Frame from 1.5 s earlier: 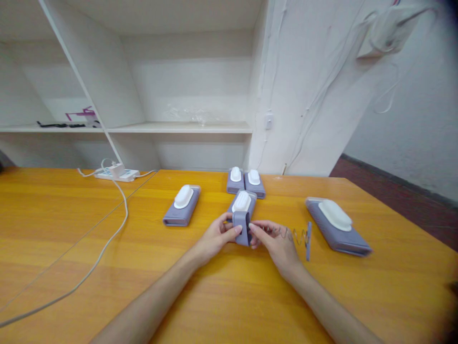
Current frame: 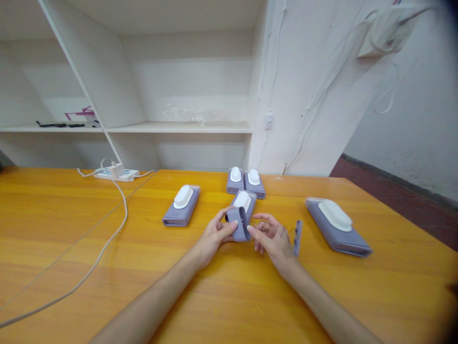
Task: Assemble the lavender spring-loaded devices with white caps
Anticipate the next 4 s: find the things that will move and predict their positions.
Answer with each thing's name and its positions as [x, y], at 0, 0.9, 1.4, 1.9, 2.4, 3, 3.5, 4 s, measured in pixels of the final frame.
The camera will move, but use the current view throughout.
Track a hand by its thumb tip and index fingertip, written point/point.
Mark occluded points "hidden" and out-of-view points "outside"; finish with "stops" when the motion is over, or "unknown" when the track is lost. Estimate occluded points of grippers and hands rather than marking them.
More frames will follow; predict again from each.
lavender end cover with attached spring and plate: [238, 226] [254, 225] [275, 218] [273, 220] [274, 220] [275, 219] [275, 219] [283, 220]
lavender device body with white cap: [243, 203] [243, 203] [242, 209] [241, 208] [241, 213] [243, 217] [239, 219] [233, 225]
left hand: [238, 222]/[238, 213] [249, 237]/[242, 225] [232, 230]/[237, 213] [228, 228]/[240, 216] [240, 239]/[249, 224] [244, 248]/[252, 228] [234, 234]/[248, 220] [244, 247]/[242, 220]
right hand: [250, 227]/[254, 219] [258, 225]/[260, 217] [286, 209]/[282, 213] [283, 211]/[280, 215] [284, 210]/[279, 215] [285, 210]/[281, 215] [284, 210]/[281, 216] [292, 209]/[287, 211]

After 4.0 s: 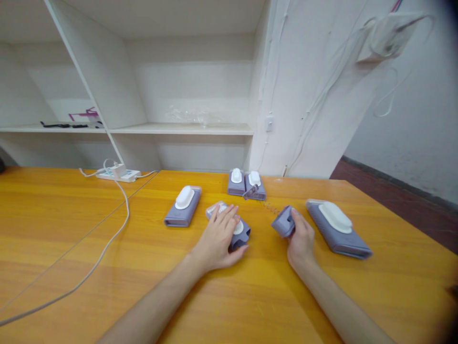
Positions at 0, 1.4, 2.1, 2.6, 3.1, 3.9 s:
lavender end cover with attached spring and plate: [283, 222] [284, 219] [281, 221] [282, 221] [283, 221] [259, 231]
lavender device body with white cap: [233, 226] [220, 213] [220, 213] [226, 219] [226, 219] [233, 226]
left hand: [245, 247]/[243, 221] [233, 225]/[219, 204] [233, 225]/[220, 203] [238, 235]/[228, 208] [238, 235]/[228, 208] [247, 248]/[237, 215]
right hand: [292, 211]/[287, 212] [289, 208]/[284, 215] [283, 208]/[279, 213] [283, 209]/[278, 211] [285, 209]/[282, 218] [257, 219]/[257, 219]

